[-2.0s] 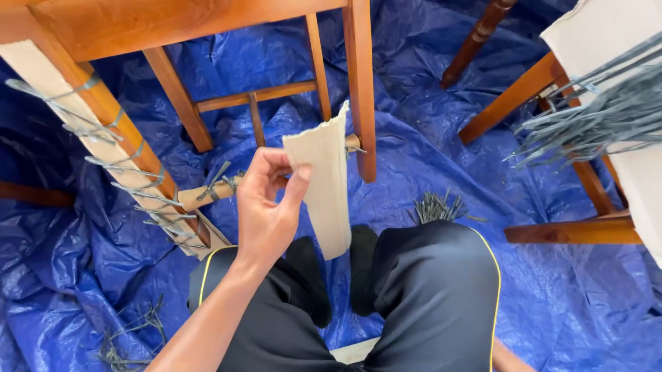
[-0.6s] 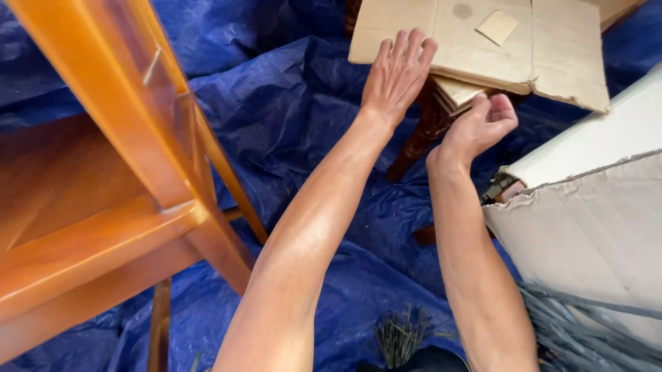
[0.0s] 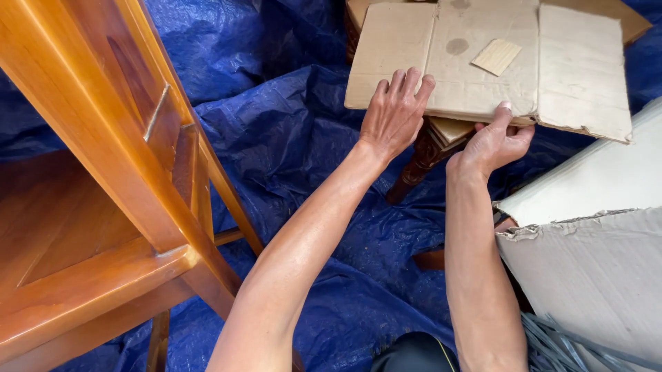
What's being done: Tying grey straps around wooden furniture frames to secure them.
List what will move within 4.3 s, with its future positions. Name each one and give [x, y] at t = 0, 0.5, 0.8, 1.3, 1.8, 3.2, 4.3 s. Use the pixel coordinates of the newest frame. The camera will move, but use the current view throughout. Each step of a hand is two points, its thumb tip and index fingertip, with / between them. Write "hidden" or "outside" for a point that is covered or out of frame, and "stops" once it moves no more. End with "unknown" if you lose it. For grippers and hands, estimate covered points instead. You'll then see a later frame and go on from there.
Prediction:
flattened cardboard box: [486, 62] [501, 58] [492, 65] [495, 64] [481, 49] [481, 59] [484, 51]
left hand: [409, 100]/[423, 77] [444, 99]/[466, 62] [442, 104]/[460, 68] [436, 120]/[439, 63] [442, 92]/[460, 47] [439, 83]/[463, 51] [442, 77]/[462, 44]
right hand: [505, 105]/[511, 105] [492, 103]/[508, 100] [480, 107]/[508, 97] [471, 110]/[496, 99] [462, 97]/[490, 80] [434, 85]/[465, 65] [435, 78]/[466, 57]

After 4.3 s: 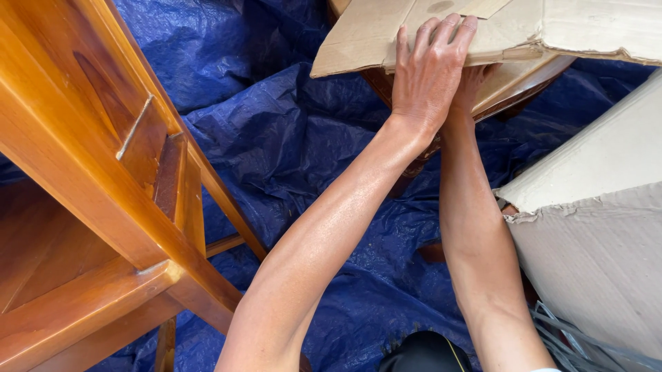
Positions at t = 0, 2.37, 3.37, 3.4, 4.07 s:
long cardboard strip: hidden [313, 327] [313, 327] [313, 327] [295, 330]
bundle of short grey straps: hidden [419, 331] [434, 334] [433, 332] [400, 354]
left hand: [449, 55]/[470, 15] [448, 211]/[448, 205] [240, 368]/[236, 344] [242, 367]/[240, 345] [280, 356]/[266, 345]
right hand: [436, 58]/[468, 31] [405, 247]/[407, 235] [420, 336]/[432, 323] [420, 335]/[431, 322] outside/[380, 332]

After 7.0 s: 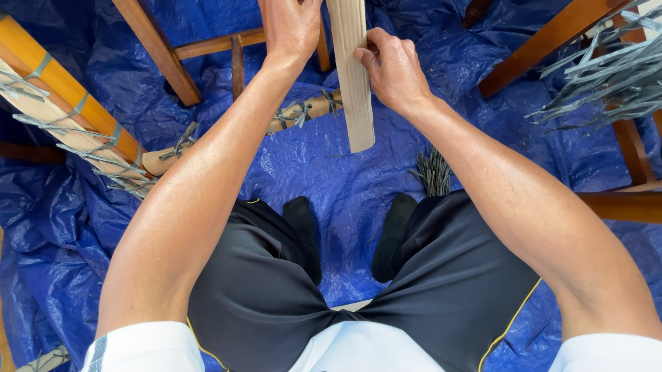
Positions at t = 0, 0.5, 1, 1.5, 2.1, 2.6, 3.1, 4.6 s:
bundle of short grey straps: [434, 178] [434, 178] [434, 178] [434, 178] [434, 178] [434, 178] [466, 177] [465, 179]
right hand: [357, 48]/[361, 41] [356, 55]/[362, 51] [353, 57]/[362, 51] [351, 57]/[359, 51] [404, 62]/[412, 36] [440, 201]/[478, 185] [456, 182]/[454, 160] [453, 178]/[458, 170]

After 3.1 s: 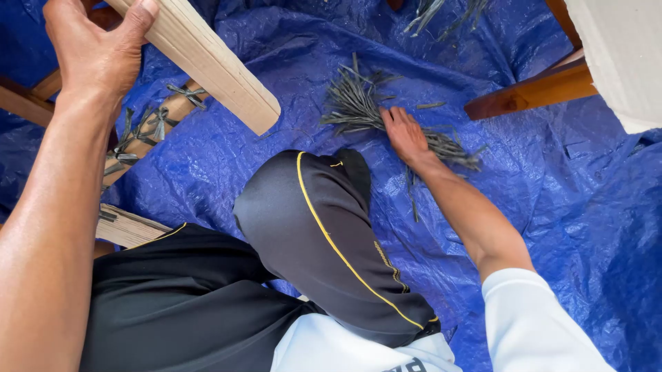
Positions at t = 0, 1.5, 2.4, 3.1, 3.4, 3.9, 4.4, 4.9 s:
long cardboard strip: [202, 57] [208, 60] [215, 59] [205, 44] [207, 40] [203, 48] [212, 49] [203, 51]
bundle of short grey straps: [395, 126] [391, 131] [350, 131] stops
single grey strap: hidden [387, 133] [332, 73] hidden hidden hidden [300, 114] [214, 90]
left hand: [150, 11]/outside [155, 10]/outside [167, 12]/outside [182, 6]/outside [188, 3]/outside [192, 56]/[195, 37] [198, 84]/[201, 79] [207, 92]/[202, 93]
right hand: [393, 131]/[384, 109] [382, 132]/[385, 121] [343, 67]/[336, 61] [227, 48]/[222, 43] [208, 79]/[222, 60] [205, 85]/[217, 66] [221, 89]/[245, 40] [215, 85]/[246, 73]

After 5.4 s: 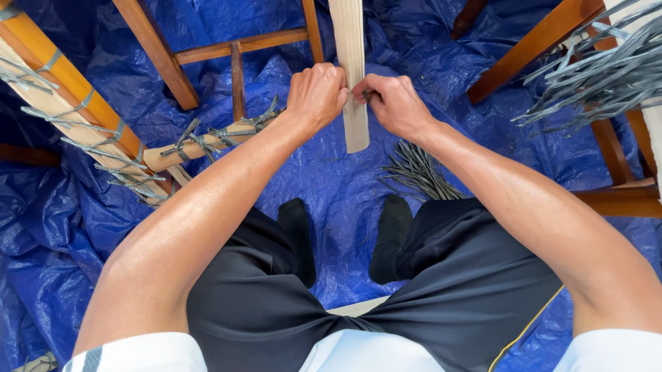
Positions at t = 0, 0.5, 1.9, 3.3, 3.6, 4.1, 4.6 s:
single grey strap: [357, 95] [340, 120] [352, 93] [340, 92] [353, 96] [357, 93] [357, 82]
left hand: [343, 91]/[337, 90] [342, 103]/[338, 103] [332, 94]/[344, 81] [314, 88]/[316, 94] [328, 98]/[328, 99] [329, 92]/[324, 94] [332, 92]/[327, 93]
right hand: [373, 94]/[358, 90] [354, 101]/[350, 96] [348, 99]/[343, 96] [366, 98]/[369, 98] [373, 94]/[378, 95] [370, 118]/[376, 124] [374, 126]/[354, 139]

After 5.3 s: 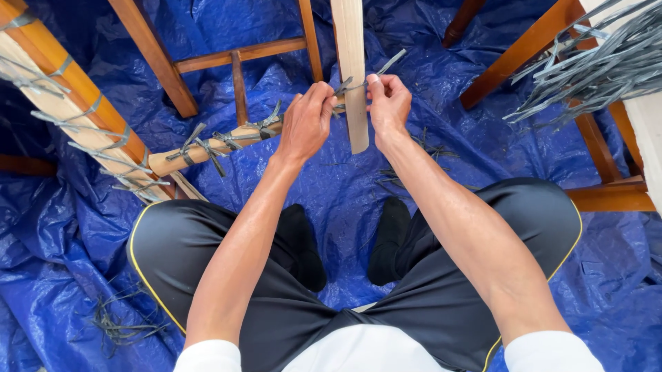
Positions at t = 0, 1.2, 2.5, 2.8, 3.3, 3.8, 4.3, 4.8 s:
single grey strap: [362, 84] [369, 83] [364, 63] [371, 65] [372, 67] [368, 75] [364, 83] [371, 82]
left hand: [331, 97]/[326, 98] [332, 83]/[327, 87] [350, 89]/[353, 76] [350, 87]/[351, 81] [356, 87]/[351, 82] [352, 88]/[346, 83] [349, 82]/[343, 79] [349, 89]/[346, 83]
right hand: [370, 75]/[367, 83] [372, 81]/[370, 87] [358, 77]/[358, 83] [360, 75]/[362, 81] [363, 75]/[363, 81] [358, 76]/[361, 74] [358, 85]/[359, 80] [360, 86]/[363, 85]

